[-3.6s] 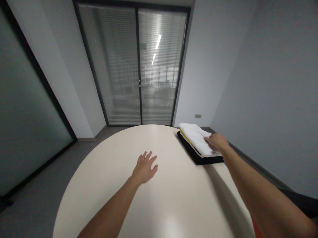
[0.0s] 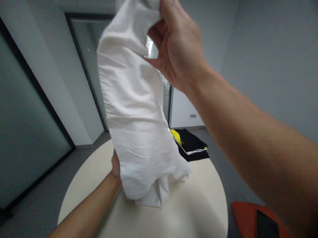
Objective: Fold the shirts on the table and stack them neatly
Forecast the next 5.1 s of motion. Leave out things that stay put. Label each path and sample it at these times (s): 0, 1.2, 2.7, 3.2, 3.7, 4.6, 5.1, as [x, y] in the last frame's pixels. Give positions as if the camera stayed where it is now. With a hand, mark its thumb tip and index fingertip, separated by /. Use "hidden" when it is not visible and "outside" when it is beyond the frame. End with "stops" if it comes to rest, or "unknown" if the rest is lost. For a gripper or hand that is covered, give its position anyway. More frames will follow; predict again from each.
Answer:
white T-shirt: [139, 126] [123, 190] [126, 201] stops
black T-shirt with yellow and white print: [189, 141] hidden [126, 125] [118, 159] [125, 171] stops
white T-shirt: [195, 152] [195, 152] [195, 152] [195, 152] [182, 141] [149, 144] [112, 147]

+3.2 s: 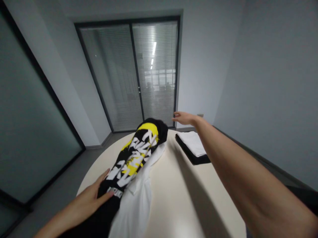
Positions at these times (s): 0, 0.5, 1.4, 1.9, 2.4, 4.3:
black T-shirt with yellow and white print: [130, 162] [138, 175] stops
white T-shirt: [193, 142] [193, 142] [163, 145] [123, 149] [129, 169] [132, 189]
plain black T-shirt: [197, 158] [197, 158] [197, 158] [197, 158] [194, 145] hidden
left hand: [113, 187]/[111, 169] [131, 192]/[129, 172] unknown
right hand: [170, 118]/[173, 116] [200, 140]/[204, 143] unknown

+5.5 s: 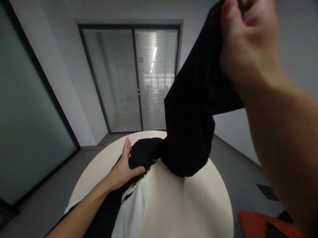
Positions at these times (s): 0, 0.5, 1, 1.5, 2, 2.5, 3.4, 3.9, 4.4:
white T-shirt: [132, 212] [132, 212] [132, 212] [126, 195] [112, 190] [111, 182] [109, 185] stops
plain black T-shirt: [117, 192] [117, 192] [94, 203] [72, 214] [80, 190] [81, 184] [77, 188] stops
black T-shirt with pink lettering: hidden hidden [131, 163] [126, 167] [111, 148] [110, 146] [109, 151] stops

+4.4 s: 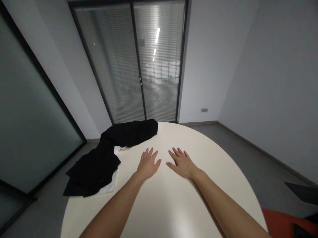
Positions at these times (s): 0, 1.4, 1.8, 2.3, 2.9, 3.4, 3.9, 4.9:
black T-shirt with pink lettering: [108, 145] [108, 145] [108, 145] [108, 145] [121, 148] [120, 149] [121, 151] [133, 163]
left hand: [160, 160]/[157, 152] [140, 149]/[134, 147] [142, 148]/[138, 141] [141, 147]/[136, 140] [147, 147]/[142, 136] [143, 147]/[142, 143] [135, 143]/[132, 141] [165, 157]/[167, 153]

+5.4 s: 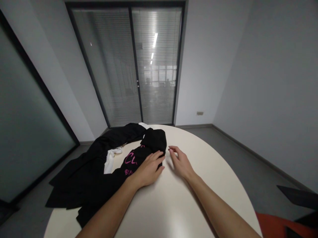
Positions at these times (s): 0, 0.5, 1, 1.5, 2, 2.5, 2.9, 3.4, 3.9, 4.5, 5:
black T-shirt with pink lettering: [128, 168] [132, 167] [136, 167] [143, 171] [145, 176] [146, 179] [145, 180] [145, 181] [151, 186] [165, 194] [167, 195]
left hand: [163, 167]/[166, 158] [157, 181]/[162, 164] [153, 170]/[155, 170] [157, 199]/[162, 180] [167, 232]/[176, 204] outside/[196, 222] outside outside outside outside [180, 209]/[182, 188]
right hand: [171, 150]/[169, 147] [179, 148]/[178, 144] unknown

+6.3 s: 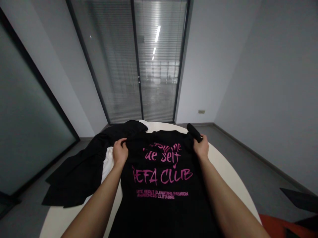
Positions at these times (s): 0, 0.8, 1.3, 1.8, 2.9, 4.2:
left hand: [125, 143]/[127, 140] [123, 141]/[121, 134] [123, 150]/[123, 137] [124, 152]/[117, 141] unknown
right hand: [194, 139]/[198, 135] [191, 140]/[196, 137] [189, 146]/[199, 136] [151, 157]/[150, 152] [153, 160]/[154, 152] [158, 154]/[155, 152]

